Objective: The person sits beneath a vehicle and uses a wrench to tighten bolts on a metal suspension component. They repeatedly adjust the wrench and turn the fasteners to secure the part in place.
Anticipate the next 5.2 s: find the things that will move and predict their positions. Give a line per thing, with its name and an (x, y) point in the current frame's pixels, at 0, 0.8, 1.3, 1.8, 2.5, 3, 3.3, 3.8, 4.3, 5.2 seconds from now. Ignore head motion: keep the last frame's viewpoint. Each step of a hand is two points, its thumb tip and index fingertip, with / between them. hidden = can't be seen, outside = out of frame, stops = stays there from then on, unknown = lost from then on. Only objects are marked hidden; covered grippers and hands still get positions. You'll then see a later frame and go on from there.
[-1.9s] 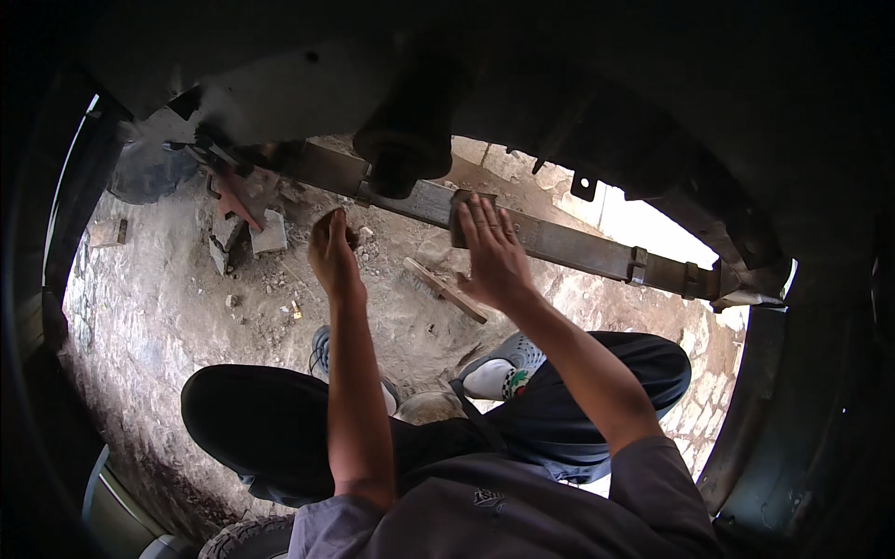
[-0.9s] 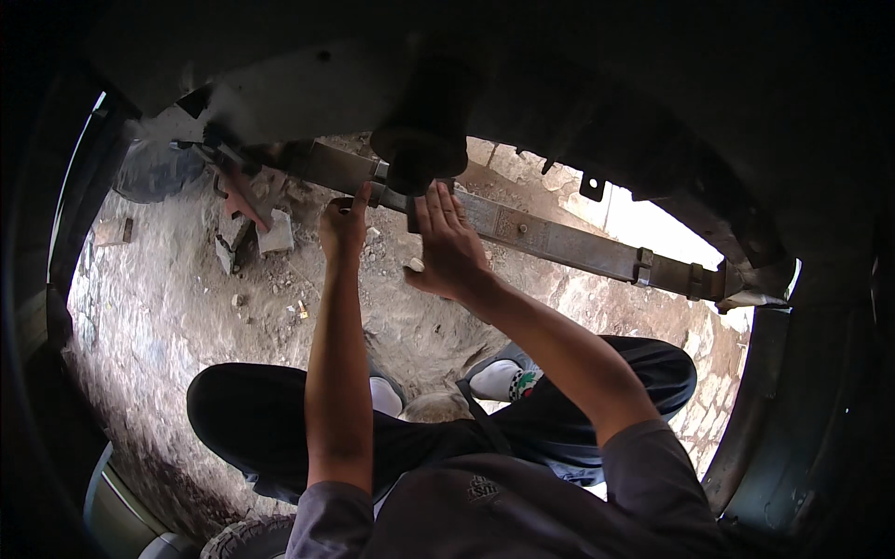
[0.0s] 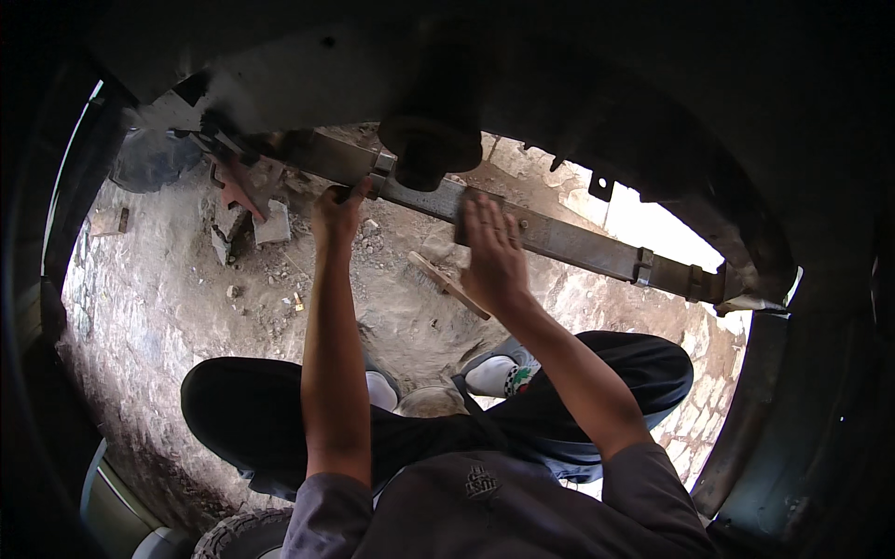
reddish-brown sandpaper piece: (468, 214) (547, 248) (524, 274) (490, 282) (491, 288) (492, 287) (494, 291) (484, 294) (495, 291) (510, 208)
left hand: (369, 178)/(352, 193) (377, 177)/(359, 188) (437, 242)/(438, 248) (471, 276)/(471, 261) (483, 293)/(494, 284) (481, 289)/(482, 270) (483, 289)/(482, 279) (483, 278)/(479, 278) (481, 277)/(474, 283) (376, 178)/(366, 196)
right hand: (475, 260)/(477, 201) (552, 268)/(549, 253) (534, 289)/(528, 275) (497, 283)/(484, 275) (488, 290)/(499, 284) (493, 288)/(496, 279) (499, 287)/(506, 281) (487, 305)/(490, 283) (492, 290)/(496, 272) (507, 203)/(504, 196)

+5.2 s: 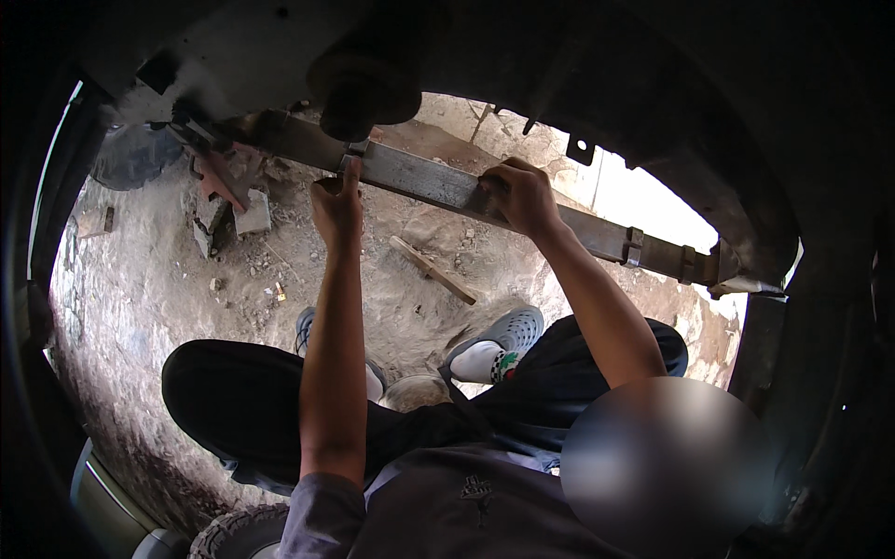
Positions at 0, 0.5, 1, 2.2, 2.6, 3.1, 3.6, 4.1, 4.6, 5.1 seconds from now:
reddish-brown sandpaper piece: (491, 189) (490, 182) (494, 180) (465, 166) (486, 169) (491, 172) (491, 174) (466, 164) (458, 153) (479, 169)
left hand: (352, 162)/(344, 182) (360, 148)/(354, 160) (364, 153)/(352, 161) (368, 153)/(356, 162) (364, 157)/(351, 163) (368, 156)/(355, 165) (367, 159)/(351, 167) (364, 158)/(347, 169) (375, 156)/(353, 172) (369, 158)/(344, 177)
right hand: (488, 183)/(484, 176) (485, 177)/(484, 170) (484, 179)/(485, 172) (457, 173)/(463, 164) (476, 178)/(484, 169) (478, 178)/(485, 172) (480, 180)/(488, 175) (454, 169)/(463, 164) (445, 162)/(453, 154) (466, 175)/(475, 170)

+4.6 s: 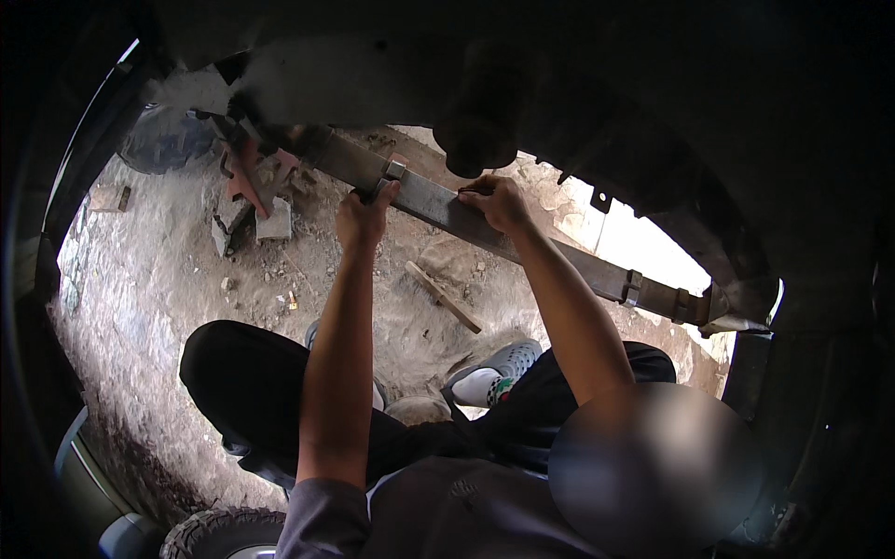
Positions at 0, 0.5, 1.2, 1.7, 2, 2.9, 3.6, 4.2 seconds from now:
reddish-brown sandpaper piece: (473, 191) (491, 207) (481, 199) (500, 210) (472, 192) (494, 209) (490, 204) (486, 203)
right hand: (461, 198)/(468, 191) (479, 213)/(487, 208) (471, 206)/(480, 200) (487, 216)/(496, 211) (460, 200)/(469, 194) (480, 216)/(490, 210) (474, 210)/(484, 205) (471, 210)/(482, 206)

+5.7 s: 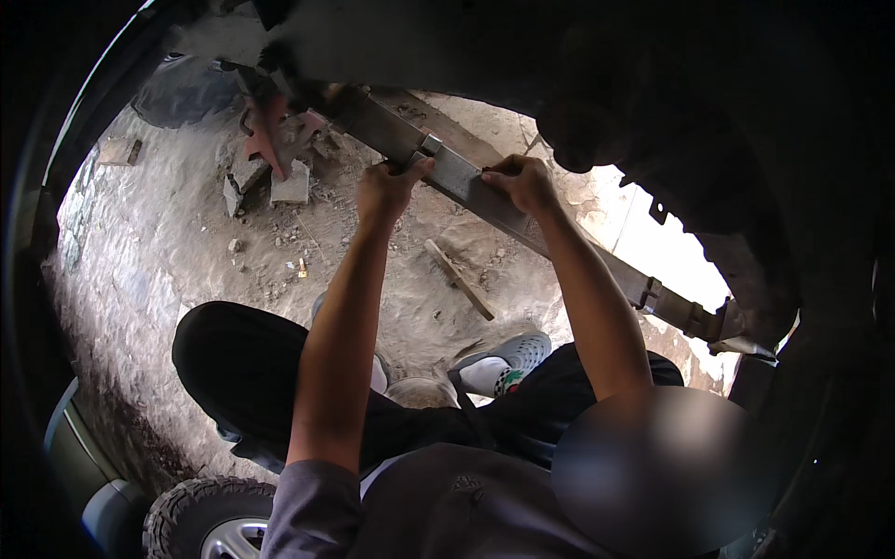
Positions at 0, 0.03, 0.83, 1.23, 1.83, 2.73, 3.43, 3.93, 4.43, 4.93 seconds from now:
reddish-brown sandpaper piece: (495, 170) (497, 174) (505, 178) (477, 150) (477, 149) (486, 169) (494, 168) (482, 160) (461, 143) (459, 143)
left hand: (432, 165)/(401, 176) (430, 166)/(402, 176) (429, 159)/(405, 165) (434, 158)/(408, 167) (433, 159)/(406, 169) (427, 160)/(404, 168) (406, 150)/(383, 160) (404, 151)/(391, 166) stops
right hand: (484, 178)/(493, 172) (486, 181)/(494, 176) (491, 184)/(499, 177) (470, 158)/(479, 151) (465, 154)/(476, 145) (478, 170)/(489, 164) (481, 172)/(491, 168) (469, 167)/(481, 161) (451, 147)/(462, 140) (455, 150)/(467, 144)

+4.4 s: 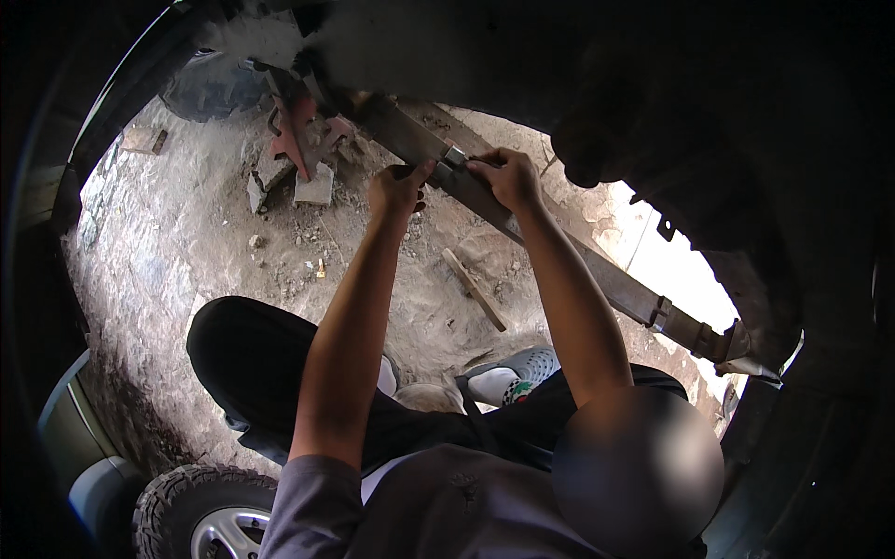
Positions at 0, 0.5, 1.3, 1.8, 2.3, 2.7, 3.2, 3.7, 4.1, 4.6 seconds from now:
reddish-brown sandpaper piece: (481, 159) (479, 159) (486, 163) (472, 156) (510, 185) (516, 190) (506, 175) (518, 189) (521, 190) (498, 166)
left hand: (431, 161)/(420, 175) (430, 163)/(419, 177) (429, 165)/(418, 178) (427, 166)/(415, 177) (430, 167)/(418, 177) (427, 168)/(416, 176) (434, 165)/(420, 175) (444, 175)/(421, 177) stops
right hand: (472, 162)/(483, 156) (476, 166)/(488, 160) (476, 168)/(488, 162) (459, 164)/(469, 157) (497, 188)/(507, 180) (502, 194)/(511, 187) (493, 181)/(503, 179) (502, 194)/(511, 189) (505, 196)/(517, 192) (484, 173)/(495, 171)

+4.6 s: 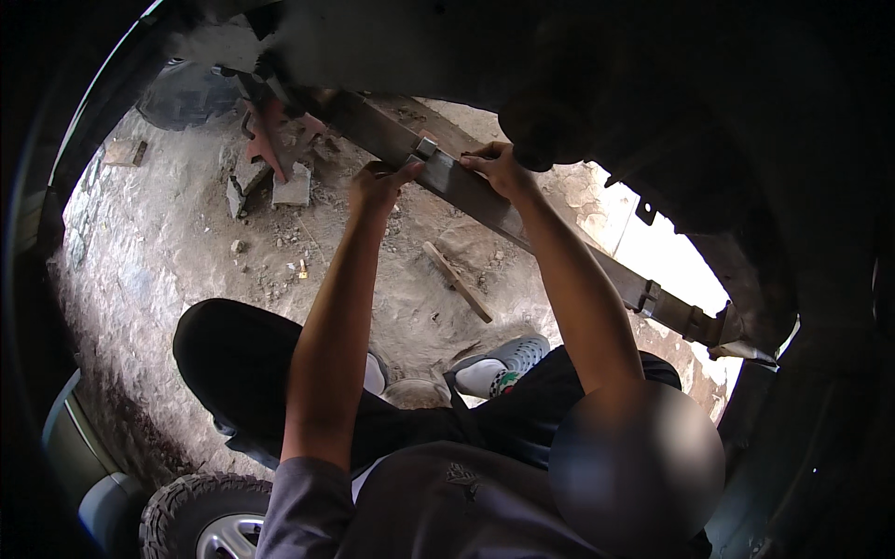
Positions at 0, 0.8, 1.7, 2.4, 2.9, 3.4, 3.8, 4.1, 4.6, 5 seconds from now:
reddish-brown sandpaper piece: (474, 155) (462, 156) (506, 187) (522, 202) (503, 187) (499, 186) (521, 208) (476, 175) (502, 189) (490, 183)
right hand: (459, 163)/(471, 161) (449, 164)/(463, 159) (492, 192)/(499, 184) (510, 206)/(519, 200) (491, 193)/(498, 186) (487, 195)/(496, 188) (507, 213)/(513, 205) (468, 184)/(476, 175) (485, 195)/(492, 187) (477, 192)/(486, 183)

